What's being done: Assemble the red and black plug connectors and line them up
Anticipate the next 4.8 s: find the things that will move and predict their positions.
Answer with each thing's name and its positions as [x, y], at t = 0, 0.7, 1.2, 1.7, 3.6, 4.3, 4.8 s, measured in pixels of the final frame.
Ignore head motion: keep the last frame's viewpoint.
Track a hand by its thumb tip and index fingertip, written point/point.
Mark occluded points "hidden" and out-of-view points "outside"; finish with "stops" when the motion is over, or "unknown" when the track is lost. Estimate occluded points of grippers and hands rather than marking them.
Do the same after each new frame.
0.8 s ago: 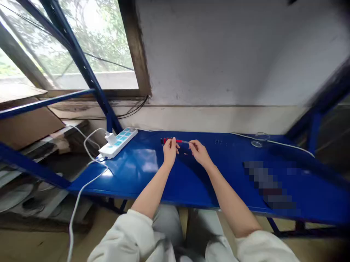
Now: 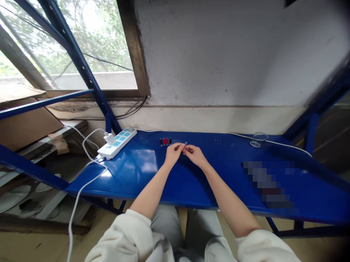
red plug connector: [184, 149] [195, 143] [198, 135] [196, 137] stops
black plug connector: [171, 140] [171, 140] [171, 140] [171, 140] [186, 143] stops
clear plastic cap: [186, 144] hidden hidden hidden [199, 135] stops
left hand: [184, 145]/[185, 146] [183, 148]/[184, 147] [184, 151]/[187, 153] [186, 152]/[188, 153] [186, 145]/[185, 142] [182, 142]/[183, 151] [180, 140]/[181, 147]
right hand: [183, 150]/[183, 151] [194, 144]/[195, 145] [197, 138]/[197, 137] [195, 139]/[196, 139] [194, 142]/[194, 150] [192, 144]/[191, 152] [189, 145]/[187, 145]

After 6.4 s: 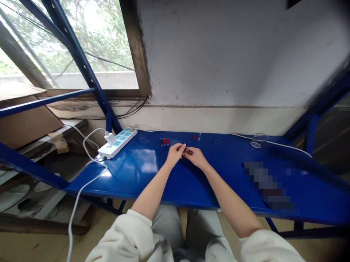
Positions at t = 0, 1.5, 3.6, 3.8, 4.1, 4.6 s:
black plug connector: [185, 151] [196, 141] stops
red plug connector: [168, 141] [168, 141] [188, 145] [184, 144] [185, 145] [186, 150]
left hand: [185, 145]/[186, 149] [187, 151]/[187, 154] [184, 143]/[185, 145] [180, 140]/[181, 145] [182, 141]/[182, 146] [187, 145]/[187, 149]
right hand: [184, 154]/[185, 156] [197, 143]/[199, 143] unknown

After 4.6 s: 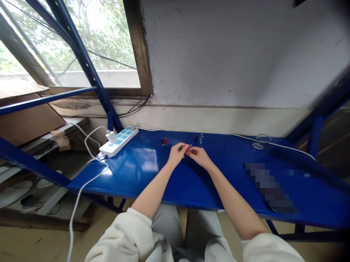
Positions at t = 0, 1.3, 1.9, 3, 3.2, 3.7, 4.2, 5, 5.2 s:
red plug connector: [187, 150] [197, 142] stops
red plug connector: [166, 141] [166, 141] [166, 141] [189, 146] [189, 147] [187, 146] [188, 146] [194, 145] [197, 144]
clear plastic cap: [190, 147] [203, 141] stops
left hand: [188, 145]/[188, 149] [182, 148]/[182, 151] [179, 147]/[179, 143] [186, 145]/[186, 144] [187, 146]/[187, 145] [184, 142]/[184, 147] [186, 144]/[186, 144] [195, 148]/[194, 148] [198, 145]/[197, 146]
right hand: [187, 152]/[187, 155] [198, 145]/[202, 149] [198, 145]/[203, 146] [195, 144]/[193, 153] [194, 144]/[194, 153] [191, 147]/[190, 149] [190, 149]/[189, 147] [203, 149]/[204, 149] [203, 149]/[203, 149]

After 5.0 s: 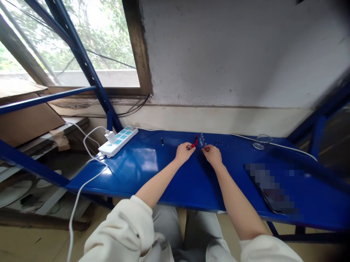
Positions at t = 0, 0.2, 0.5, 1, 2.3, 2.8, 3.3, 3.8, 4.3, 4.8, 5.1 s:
black plug connector: [162, 141] [162, 141] [162, 141] [162, 141] [178, 143] [185, 145] [188, 147] [187, 146] [185, 146] stops
left hand: [195, 148]/[194, 148] [198, 145]/[197, 146] [197, 147]/[195, 148] [198, 147]/[195, 147] [176, 140]/[177, 140] [186, 145]/[187, 144] [186, 143]/[185, 149] [184, 141]/[183, 151] [183, 141]/[181, 150] stops
right hand: [203, 149]/[203, 150] [202, 149]/[203, 149] [203, 149]/[202, 148] [202, 148]/[203, 149] [193, 146]/[193, 149] [195, 144]/[193, 153] [193, 145]/[192, 154] [193, 145]/[192, 154] [191, 148]/[189, 150] [191, 149]/[187, 148] [189, 149]/[187, 146]

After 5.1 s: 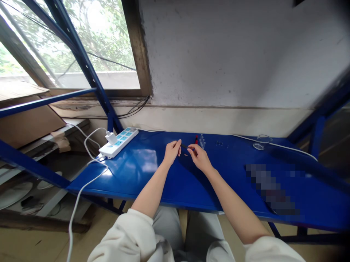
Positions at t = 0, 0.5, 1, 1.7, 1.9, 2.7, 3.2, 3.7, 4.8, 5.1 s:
black plug connector: [183, 146] [185, 148] [196, 148] [196, 148] [193, 148] [181, 147] [179, 148] [192, 149] [182, 146] [162, 143]
clear plastic cap: [187, 148] [188, 149] [204, 149] [203, 149] [203, 150] [195, 148] [192, 150] [193, 152] hidden hidden
left hand: [181, 141]/[180, 150] [185, 144]/[185, 145] [200, 150]/[198, 151] [198, 152]/[197, 146] [199, 154]/[201, 147] [186, 146]/[186, 145] [185, 146]/[184, 144] [191, 151]/[194, 145] [186, 148]/[185, 148] [164, 144]/[163, 146]
right hand: [190, 150]/[187, 147] [189, 151]/[188, 152] [204, 152]/[205, 152] [203, 153]/[204, 154] [203, 154]/[204, 154] [196, 152]/[197, 153] [194, 155]/[195, 156] [194, 154]/[195, 154] [190, 154]/[189, 151] [191, 154]/[189, 150]

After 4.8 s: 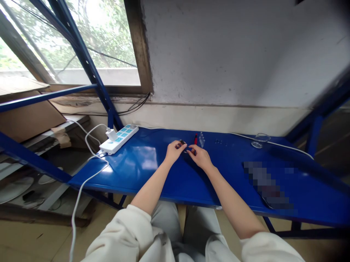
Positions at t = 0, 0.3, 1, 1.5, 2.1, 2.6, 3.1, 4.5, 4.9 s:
red plug connector: [196, 143] [196, 143] [196, 143] [196, 143] [195, 142] [194, 142] [196, 142] [168, 140] [166, 141]
black plug connector: [182, 143] [162, 140] stops
left hand: [185, 145]/[185, 146] [164, 141]/[163, 143] [163, 143]/[162, 144] [180, 142]/[176, 132] [192, 146]/[196, 142] [191, 143]/[191, 142] [194, 145]/[196, 138] [167, 139]/[167, 137] [165, 138]/[166, 137]
right hand: [189, 151]/[188, 148] [190, 151]/[189, 148] [199, 145]/[198, 143] [204, 149]/[206, 147] [202, 147]/[204, 146] [200, 148]/[200, 149] [199, 150]/[199, 151] [193, 151]/[191, 152] [193, 151]/[191, 152]

